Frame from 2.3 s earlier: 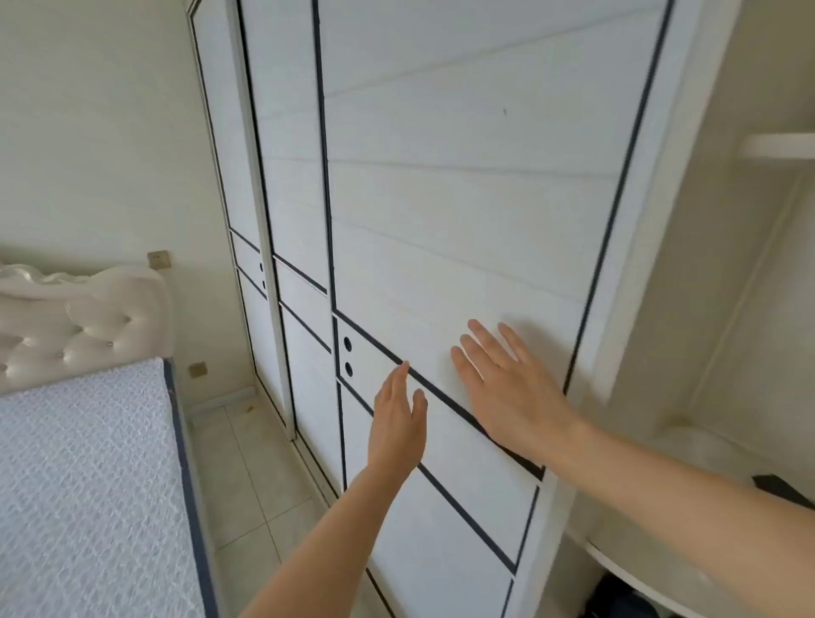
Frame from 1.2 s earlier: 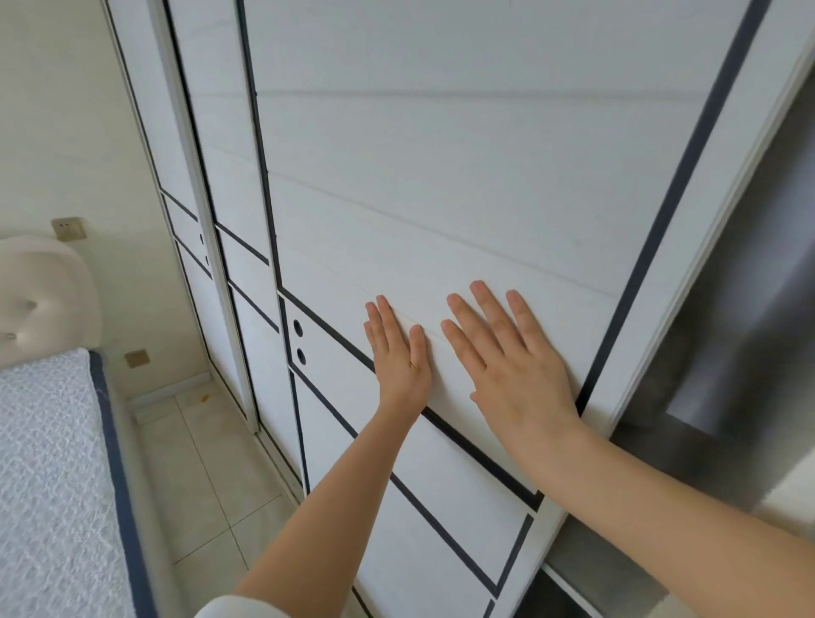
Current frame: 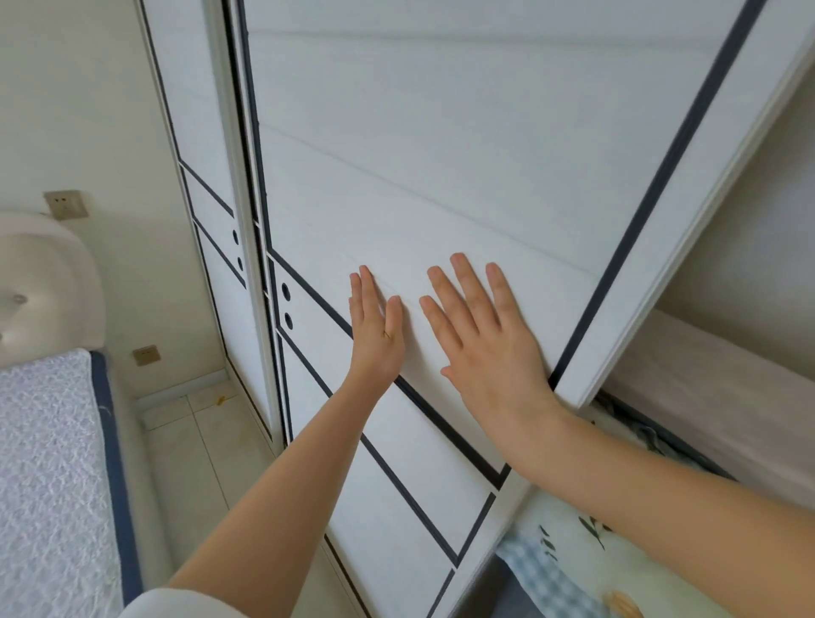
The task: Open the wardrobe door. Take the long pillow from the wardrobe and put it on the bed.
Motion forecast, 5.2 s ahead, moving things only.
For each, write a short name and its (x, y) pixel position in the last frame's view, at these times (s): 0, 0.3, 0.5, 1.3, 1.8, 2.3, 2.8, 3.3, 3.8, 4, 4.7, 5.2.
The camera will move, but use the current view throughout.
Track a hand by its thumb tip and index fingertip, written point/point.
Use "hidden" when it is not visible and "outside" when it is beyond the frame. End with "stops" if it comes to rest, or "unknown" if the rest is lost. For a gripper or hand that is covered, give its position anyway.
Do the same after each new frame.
white sliding wardrobe door with black trim: (433, 248) (384, 217) (362, 207) (341, 211) (461, 339) stops
long pale pink pillow with blue quilted patch: (726, 395) (726, 395) (726, 395) (726, 395) (726, 395) (726, 395) (726, 395) outside outside outside hidden hidden
left hand: (391, 296)/(361, 267) (351, 268)/(329, 245) (336, 256)/(316, 235) (318, 252)/(311, 234) (356, 361)/(375, 353) (542, 448)/(560, 443) (654, 377)/(634, 389) (679, 363)/(663, 385) (716, 321)/(684, 332) (746, 298)/(709, 305) outside unknown
right hand: (435, 359)/(419, 283) (388, 315)/(366, 247) (368, 297)/(345, 233) (355, 273)/(341, 227) (442, 405)/(429, 379) (650, 464)/(645, 433) (744, 367)/(767, 349) (737, 337)/(754, 364) (813, 291)/(814, 326) outside outside unknown

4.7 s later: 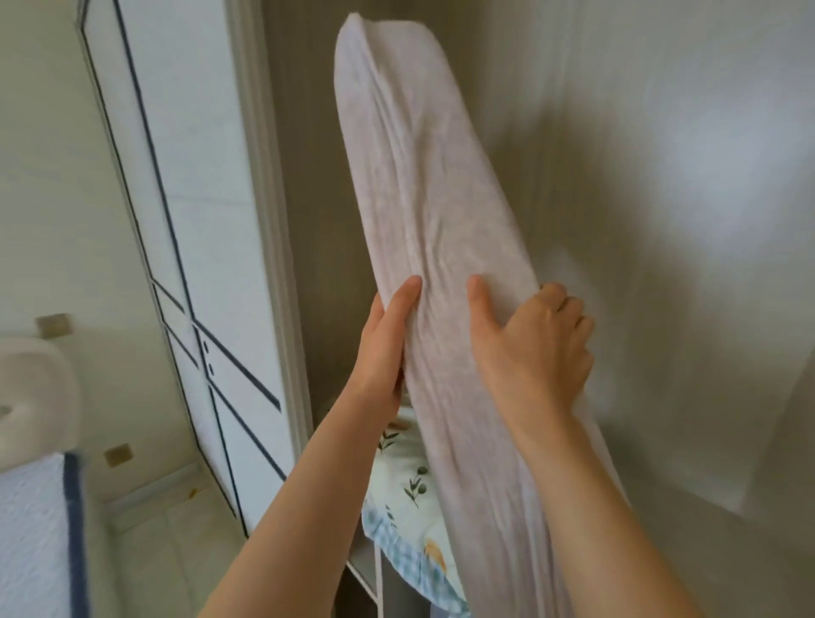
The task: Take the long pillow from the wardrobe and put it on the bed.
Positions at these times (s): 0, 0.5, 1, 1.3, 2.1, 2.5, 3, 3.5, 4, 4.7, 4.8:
long pale pink pillow with blue quilted patch: (465, 357) (375, 400) (24, 486) outside outside (21, 481) (0, 445) outside outside outside outside
left hand: (423, 279)/(423, 283) (279, 306)/(330, 314) outside outside outside outside outside outside outside outside outside
right hand: (479, 278)/(541, 294) (354, 315)/(446, 325) outside outside outside outside/(13, 395) outside outside outside outside outside

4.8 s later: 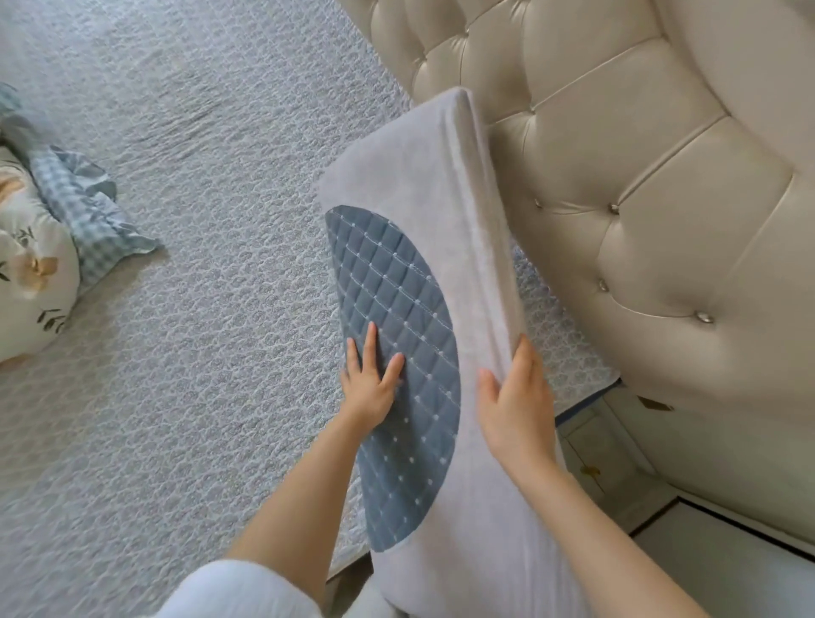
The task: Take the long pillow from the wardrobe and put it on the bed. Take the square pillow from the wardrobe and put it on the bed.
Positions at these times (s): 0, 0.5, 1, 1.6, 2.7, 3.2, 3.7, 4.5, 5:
long pale pink pillow with blue quilted patch: (439, 370) (448, 359) (415, 281) (406, 266) (409, 241) (425, 246) stops
left hand: (398, 351)/(369, 321) (383, 339)/(358, 346) (374, 307)/(330, 298) (382, 309)/(344, 313) (392, 339)/(375, 312) (290, 448)/(294, 425) outside outside unknown
right hand: (487, 369)/(528, 335) (508, 341)/(527, 315) (475, 258)/(494, 221) (527, 350)/(593, 370) (513, 355)/(536, 359) (397, 403)/(408, 371) outside outside unknown

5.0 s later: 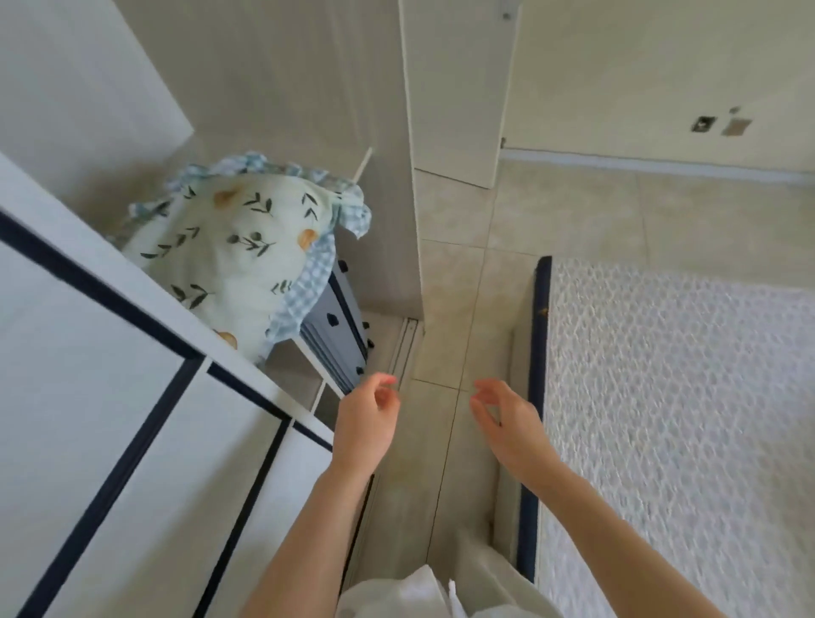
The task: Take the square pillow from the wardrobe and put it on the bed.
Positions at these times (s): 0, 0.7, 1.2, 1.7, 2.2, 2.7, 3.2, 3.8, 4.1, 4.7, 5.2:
floral pillow with blue checked ruffle: (236, 248) (236, 248) (192, 248) (210, 226) (241, 220) (246, 251) (293, 213) (354, 178) (362, 172) (535, 263) (604, 429)
left hand: (390, 391)/(397, 379) (291, 289)/(258, 261) (292, 300)/(239, 245) (294, 280)/(231, 275) (238, 270)/(243, 343) (242, 270)/(249, 348) (269, 223)/(261, 309) (365, 183)/(337, 217) (426, 168)/(404, 182) (607, 265)/(684, 302) (662, 438)/(806, 559)
right hand: (473, 400)/(472, 383) (312, 236)/(306, 224) (282, 253)/(224, 212) (291, 245)/(231, 222) (278, 220)/(265, 215) (186, 220)/(170, 209) (238, 203)/(225, 192) (303, 164)/(312, 180) (332, 175)/(324, 207) (456, 262)/(428, 274) (528, 428)/(458, 459)

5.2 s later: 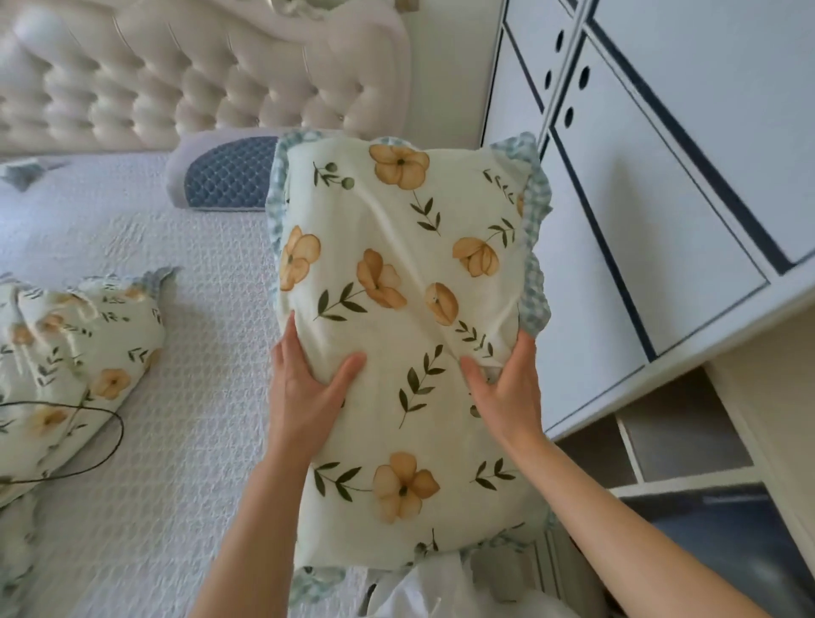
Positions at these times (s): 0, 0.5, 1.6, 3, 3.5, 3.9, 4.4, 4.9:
floral pillow with blue checked ruffle: (407, 350) (394, 313) (354, 222) (274, 194) (277, 201) (273, 200) (279, 199) (283, 195)
left hand: (363, 354)/(288, 308) (353, 252)/(297, 232) (300, 128)/(270, 133) (254, 131)/(241, 147) (270, 142)/(271, 171) (276, 133)/(271, 163) (281, 138)/(276, 165) (281, 140)/(272, 166)
right hand: (459, 355)/(509, 314) (436, 254)/(459, 233) (358, 106)/(366, 102) (277, 95)/(272, 89) (322, 113)/(339, 128) (304, 113)/(314, 122) (323, 119)/(329, 125) (323, 119)/(332, 128)

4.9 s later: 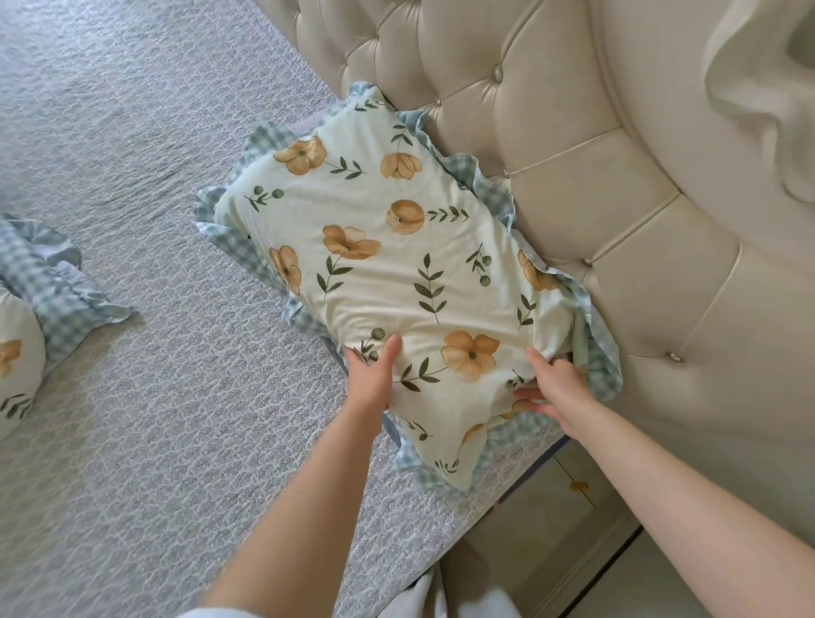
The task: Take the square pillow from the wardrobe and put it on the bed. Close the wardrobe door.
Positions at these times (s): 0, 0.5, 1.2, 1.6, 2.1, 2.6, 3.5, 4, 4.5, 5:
left hand: (398, 334)/(357, 336) (384, 432)/(367, 409) outside outside unknown
right hand: (527, 348)/(526, 368) (467, 419)/(478, 387) outside outside outside unknown

